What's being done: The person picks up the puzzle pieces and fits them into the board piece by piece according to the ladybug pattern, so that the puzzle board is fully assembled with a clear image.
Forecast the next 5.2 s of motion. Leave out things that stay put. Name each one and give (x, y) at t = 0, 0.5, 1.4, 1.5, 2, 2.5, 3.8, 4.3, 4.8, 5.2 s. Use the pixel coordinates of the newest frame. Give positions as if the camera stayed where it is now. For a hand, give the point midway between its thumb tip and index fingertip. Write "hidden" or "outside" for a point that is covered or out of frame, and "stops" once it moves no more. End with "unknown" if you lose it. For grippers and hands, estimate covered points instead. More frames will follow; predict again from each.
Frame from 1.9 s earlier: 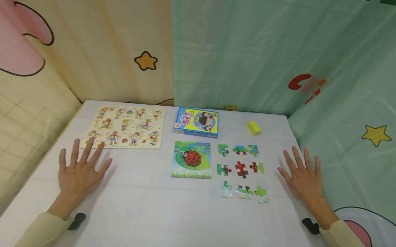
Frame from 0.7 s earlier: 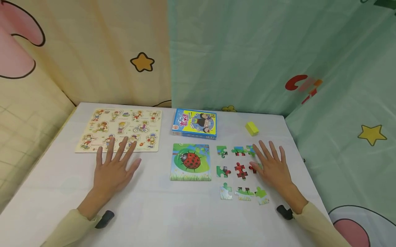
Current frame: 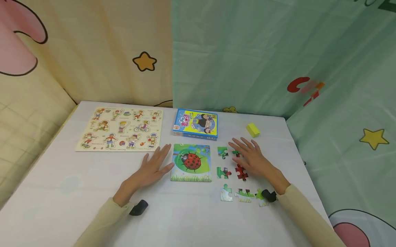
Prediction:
green corner puzzle piece: (223, 152) (223, 152) (222, 153) (223, 153) (223, 153) (213, 151) (180, 150) stops
left hand: (169, 156) (174, 164) stops
right hand: (230, 152) (223, 152) (221, 153) (221, 153) (222, 154) (213, 153) (182, 154) stops

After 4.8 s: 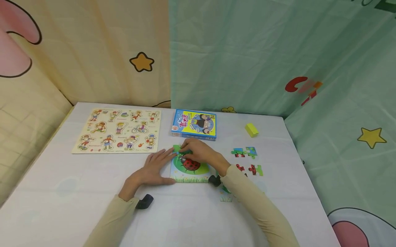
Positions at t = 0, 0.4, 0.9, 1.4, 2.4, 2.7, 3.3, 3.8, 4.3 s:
blue, green and red edge puzzle piece: (238, 152) (238, 152) (238, 152) (238, 152) (238, 152) (239, 152) (238, 151) (232, 150) (220, 148)
right hand: (179, 155) (179, 156) (189, 150) (220, 149) (240, 154) (240, 154) (240, 153) (235, 153) (223, 153)

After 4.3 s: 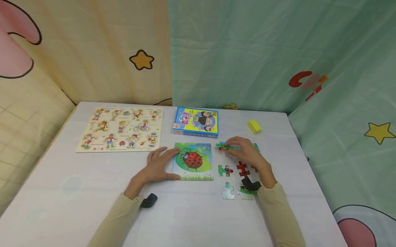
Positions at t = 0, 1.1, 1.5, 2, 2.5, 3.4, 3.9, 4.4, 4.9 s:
blue, green and red edge puzzle piece: (222, 146) (198, 150) (194, 150) stops
right hand: (225, 150) (196, 152) (192, 153) (191, 153) (191, 154) (191, 153) (205, 147) (230, 145) (245, 145)

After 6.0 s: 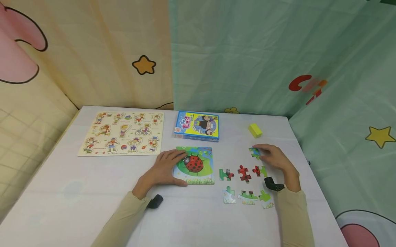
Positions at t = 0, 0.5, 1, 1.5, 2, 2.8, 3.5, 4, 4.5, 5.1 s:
blue and green corner puzzle piece: (255, 152) (255, 152) (252, 151) (245, 150) (229, 151) (207, 155) stops
right hand: (257, 153) (256, 153) (253, 152) (245, 153) (229, 153) (208, 156) (204, 157) stops

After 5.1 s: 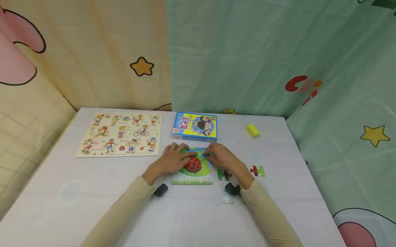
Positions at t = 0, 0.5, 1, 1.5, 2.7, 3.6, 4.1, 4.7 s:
green ladybug-head puzzle piece: (224, 175) (224, 175) (224, 175) (224, 174) (209, 169) (182, 165) stops
left hand: (191, 156) (183, 160) (181, 168) unknown
right hand: (203, 158) (204, 158) (210, 165) (223, 176) (209, 173) (186, 168) (182, 167) (181, 168)

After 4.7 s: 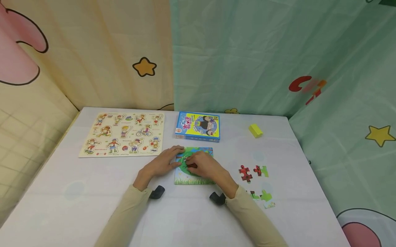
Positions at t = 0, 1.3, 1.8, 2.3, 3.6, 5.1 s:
red black-spotted puzzle piece: (246, 174) (246, 174) (246, 174) (246, 174) (245, 172) (197, 164)
left hand: (182, 157) (180, 168) (179, 168) (180, 168) (183, 169) (183, 169)
right hand: (184, 168) (185, 168) (206, 168) (239, 173) (244, 177) (201, 169)

